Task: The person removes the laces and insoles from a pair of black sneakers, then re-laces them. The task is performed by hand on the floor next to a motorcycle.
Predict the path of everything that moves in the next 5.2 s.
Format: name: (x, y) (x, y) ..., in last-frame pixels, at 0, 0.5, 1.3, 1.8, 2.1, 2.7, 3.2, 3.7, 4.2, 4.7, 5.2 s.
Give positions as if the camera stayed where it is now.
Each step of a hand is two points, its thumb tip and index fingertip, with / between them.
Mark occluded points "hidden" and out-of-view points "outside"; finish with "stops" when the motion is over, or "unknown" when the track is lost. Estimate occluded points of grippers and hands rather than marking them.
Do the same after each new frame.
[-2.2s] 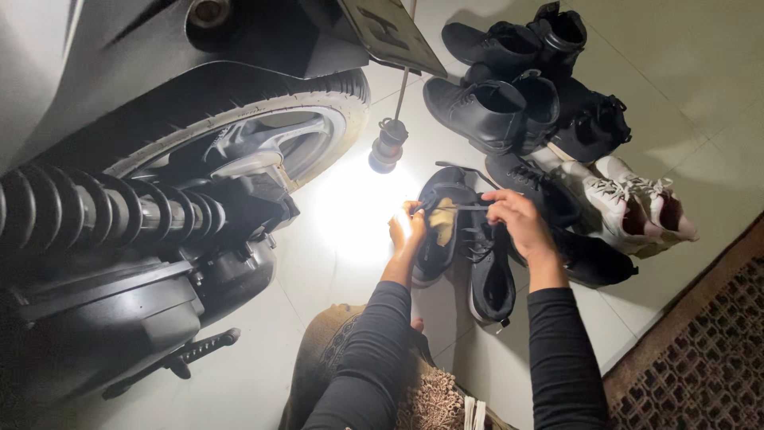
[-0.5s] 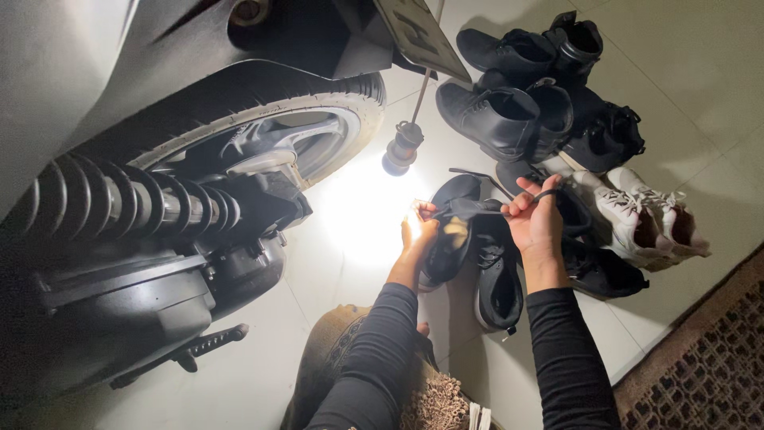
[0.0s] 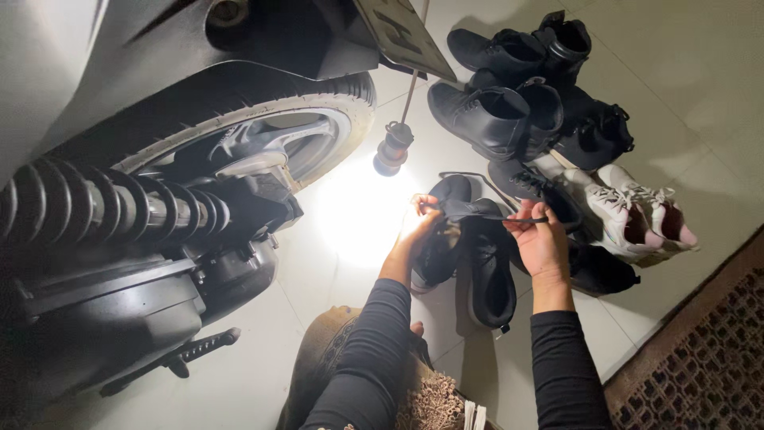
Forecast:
black shoelace: (489, 213) (489, 214) (462, 202) (468, 200) (475, 200) (407, 198) (439, 213) (482, 213) (434, 211) (431, 211) (419, 206)
left hand: (441, 215)/(435, 200) (432, 208)/(425, 199) (428, 222)/(428, 211) (423, 220)/(425, 211) (426, 220)/(421, 215) (421, 215)/(417, 211) (421, 215)/(416, 212) (434, 225)/(426, 216) (428, 222)/(428, 218) (420, 210)/(418, 211) (394, 197)/(394, 197)
right hand: (543, 204)/(527, 202) (539, 209)/(527, 205) (485, 179)/(494, 186) (496, 189)/(502, 187) (521, 198)/(520, 199) (438, 211)/(446, 202) (457, 218)/(454, 221) (565, 207)/(566, 193) (462, 191)/(460, 179) (437, 220)/(443, 204) (472, 218)/(460, 213)

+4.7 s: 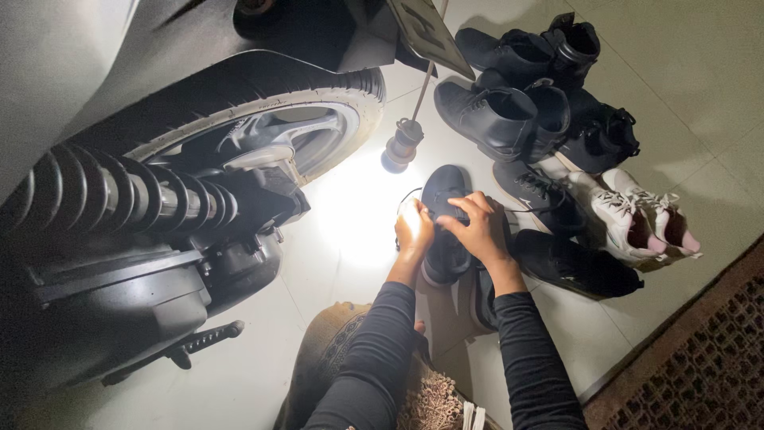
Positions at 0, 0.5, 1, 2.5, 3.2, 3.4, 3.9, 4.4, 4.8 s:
black shoelace: (436, 209) (423, 204) (429, 203) (477, 205) (479, 205) (503, 203) (536, 202) (490, 198) (483, 198)
left hand: (425, 208)/(422, 209) (398, 194)/(398, 194) (417, 198)/(416, 198) (447, 215)/(445, 212) (433, 219)/(429, 210) (431, 220)/(427, 211) (433, 226)/(430, 214) (438, 221)/(432, 210) (436, 219)/(432, 212)
right hand: (445, 219)/(450, 203) (478, 218)/(466, 212) (450, 209)/(444, 193) (490, 209)/(489, 195) (512, 198)/(507, 198) (579, 192)/(573, 195) (634, 190)/(622, 191) (443, 209)/(442, 195) (447, 215)/(452, 214)

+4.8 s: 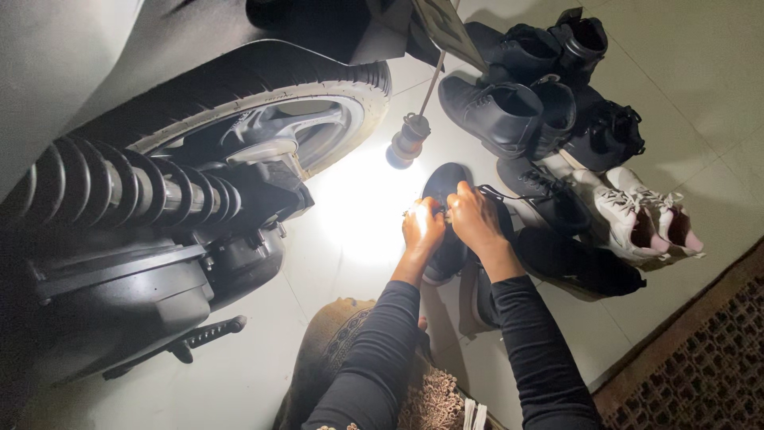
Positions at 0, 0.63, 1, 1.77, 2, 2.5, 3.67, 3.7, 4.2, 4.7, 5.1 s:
black shoelace: (487, 193) (480, 209) (490, 212) (446, 210) (444, 210) (446, 209) (446, 207) (447, 208) (514, 228) (514, 221) (515, 216)
left hand: (439, 214)/(435, 206) (436, 212)/(432, 205) (434, 215)/(430, 205) (431, 208)/(431, 205) (430, 214)/(430, 213) (432, 208)/(432, 209) (437, 211)/(433, 208) (436, 210)/(431, 207) (443, 213)/(438, 181) (436, 211)/(444, 190) (435, 218)/(434, 196)
right hand: (450, 209)/(455, 209) (510, 200)/(517, 201) (520, 196)/(520, 195) (451, 208)/(450, 206) (451, 210)/(451, 209) (448, 215)/(450, 211) (451, 210)/(454, 207) (453, 209)/(456, 206) (555, 204)/(555, 198) (466, 219)/(476, 215) (453, 229)/(461, 219)

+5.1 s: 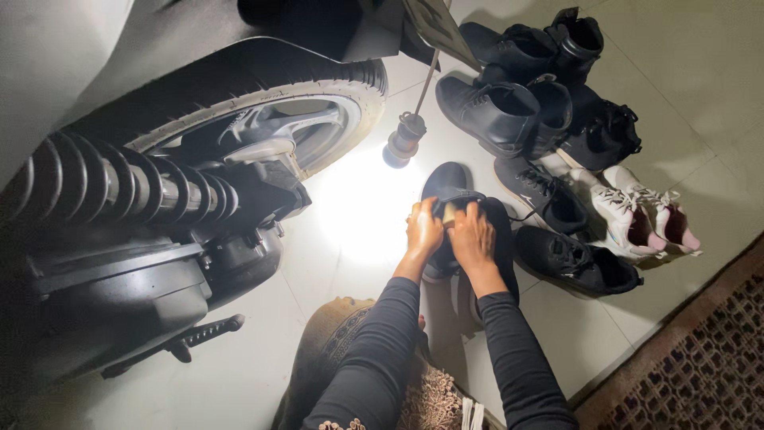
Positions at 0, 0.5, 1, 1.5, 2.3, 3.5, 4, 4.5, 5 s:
black sneaker with white sole: (444, 223) (447, 224) (450, 227) (453, 228) (464, 252) (464, 252) (462, 245) (453, 229) (454, 220)
black shoelace: (513, 216) (515, 215) (521, 218) (541, 215) (515, 282) (518, 291) (506, 238) (493, 221) (487, 220)
yellow foam shoe insert: (450, 214) (452, 216) (455, 219) (484, 232) (450, 233) (324, 227) (317, 226) stops
left hand: (434, 219)/(433, 197) (435, 214)/(432, 199) (437, 211)/(435, 197) (443, 201)/(430, 196) (446, 244)/(440, 219) (324, 222)/(314, 200) (446, 229)/(440, 198) (444, 220)/(450, 189) (443, 221)/(448, 199)
right hand: (451, 230)/(459, 220) (452, 218)/(454, 212) (451, 235)/(467, 220) (496, 249)/(510, 227) (495, 295)/(513, 270) (503, 282)/(509, 271) (492, 228)/(510, 210) (478, 224)/(477, 204) (472, 228)/(470, 211)

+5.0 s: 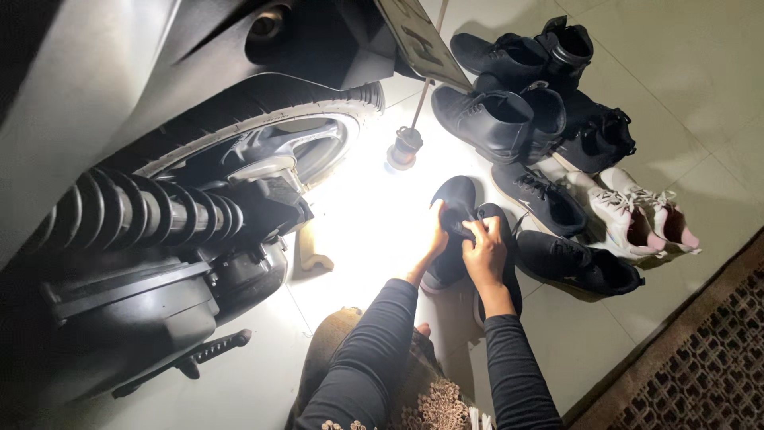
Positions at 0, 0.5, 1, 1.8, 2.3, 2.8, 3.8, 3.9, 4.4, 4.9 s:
black sneaker with white sole: (450, 233) (457, 234) (454, 234) (455, 235) (451, 239) (451, 237) (444, 211) stops
black shoelace: (483, 229) (494, 231) (483, 228) (515, 230) (516, 231) (513, 231) (547, 251) (567, 252) (472, 247) (455, 256)
left hand: (440, 231)/(444, 210) (437, 230)/(440, 217) (439, 227)/(442, 220) (438, 230)/(445, 211) (452, 242)/(438, 221) (439, 238)/(446, 214) (521, 278)/(534, 240) (510, 261)/(518, 242) (493, 229)/(492, 227) (476, 250)/(479, 241)
right hand: (469, 238)/(467, 221) (481, 242)/(474, 237) (469, 244)/(470, 230) (488, 235)/(479, 217) (470, 242)/(474, 222) (456, 257)/(474, 243) (613, 222)/(621, 213) (690, 236)/(695, 229) (564, 247)/(566, 238) (511, 264)/(512, 256)

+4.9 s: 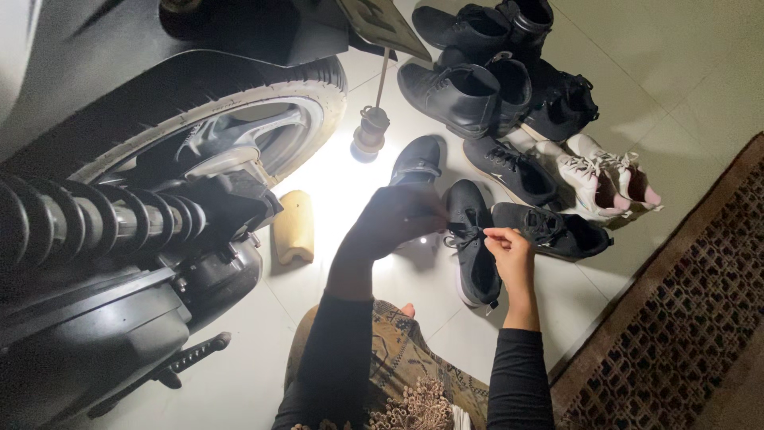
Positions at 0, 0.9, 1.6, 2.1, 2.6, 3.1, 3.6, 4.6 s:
black shoelace: (424, 235) (399, 255) stops
black shoelace: (467, 233) (476, 226) (479, 230) (489, 228) (478, 229) (475, 224) (481, 222) (472, 226)
left hand: (443, 227)/(446, 218) (468, 234)/(467, 224) (478, 237)/(470, 237) (474, 246)/(456, 254) (459, 253)/(456, 247) (467, 236)/(469, 227) (463, 223)/(467, 224) (433, 203)/(430, 204)
right hand: (487, 239)/(487, 230) (479, 229)/(481, 224) (486, 227)/(485, 220) (542, 220)/(541, 215) (490, 231)/(492, 228) (477, 228)/(481, 227) (495, 226)/(499, 215) (586, 242)/(600, 238)

